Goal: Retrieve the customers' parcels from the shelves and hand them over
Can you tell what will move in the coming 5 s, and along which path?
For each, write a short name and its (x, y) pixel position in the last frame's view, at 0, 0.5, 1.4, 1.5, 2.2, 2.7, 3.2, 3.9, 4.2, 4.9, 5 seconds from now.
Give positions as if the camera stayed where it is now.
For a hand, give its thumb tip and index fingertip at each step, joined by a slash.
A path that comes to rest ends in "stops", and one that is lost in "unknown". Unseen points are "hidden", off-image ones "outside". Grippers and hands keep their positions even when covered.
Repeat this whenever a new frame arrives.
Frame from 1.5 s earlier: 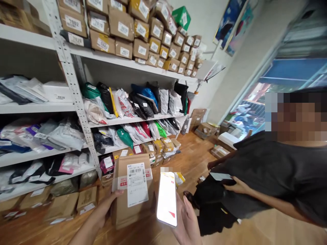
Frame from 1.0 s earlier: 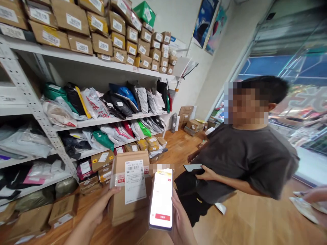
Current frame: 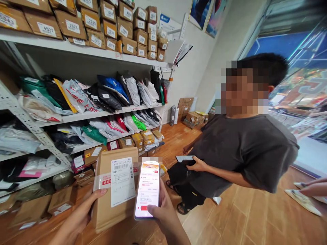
flat cardboard box with white label and red-printed tape: (117, 186) (114, 186) (115, 183) (114, 182) (114, 186) (116, 186) (116, 185) (116, 184) (117, 183) (130, 174) (134, 167)
smartphone with lit screen: (148, 190) (145, 191) (146, 187) (146, 188) (146, 190) (146, 189) (146, 188) (146, 188) (147, 188) (158, 186) (160, 186)
left hand: (107, 188)/(107, 183) (102, 188)/(107, 179) (102, 186)/(105, 179) (101, 185)/(104, 178) (101, 188)/(102, 178) (102, 187)/(105, 181) (102, 187)/(105, 180) (105, 186)/(110, 176) (107, 184)/(109, 174) (121, 174)/(121, 170) (125, 168)/(125, 165)
right hand: (146, 208)/(151, 175) (144, 206)/(150, 175) (144, 201)/(150, 171) (145, 203)/(149, 171) (146, 206)/(151, 173) (144, 208)/(150, 172) (143, 206)/(149, 171) (144, 203)/(150, 171) (145, 202)/(150, 171) (165, 182)/(162, 173) (166, 180)/(164, 174)

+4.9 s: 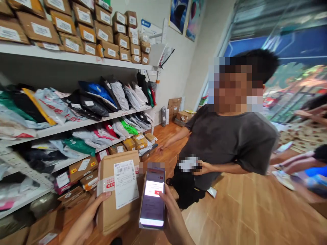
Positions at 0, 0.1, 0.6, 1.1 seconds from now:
flat cardboard box with white label and red-printed tape: (119, 190) (125, 180) (143, 153) (155, 128)
smartphone with lit screen: (153, 197) (155, 197) (157, 187) (159, 191)
left hand: (110, 190)/(110, 185) (115, 181)/(116, 177) (140, 155)/(139, 153) unknown
right hand: (159, 192)/(156, 181) (160, 189)/(158, 182) (163, 182)/(163, 178) (174, 180)/(164, 176)

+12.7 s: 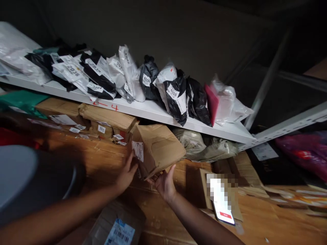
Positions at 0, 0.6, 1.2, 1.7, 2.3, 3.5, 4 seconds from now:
left hand: (137, 160)/(134, 151) (137, 162)/(137, 161) (137, 163)/(137, 162) (130, 172)/(132, 175) (150, 174)/(146, 177) (151, 181)/(151, 184) (156, 167)/(148, 169)

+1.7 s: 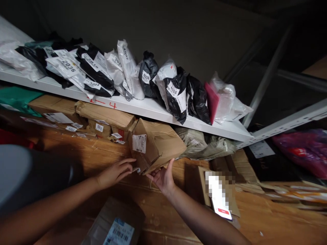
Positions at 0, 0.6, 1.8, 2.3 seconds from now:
left hand: (130, 171)/(131, 174) (149, 173)/(146, 176) (150, 180)/(151, 183) (155, 165)/(147, 168)

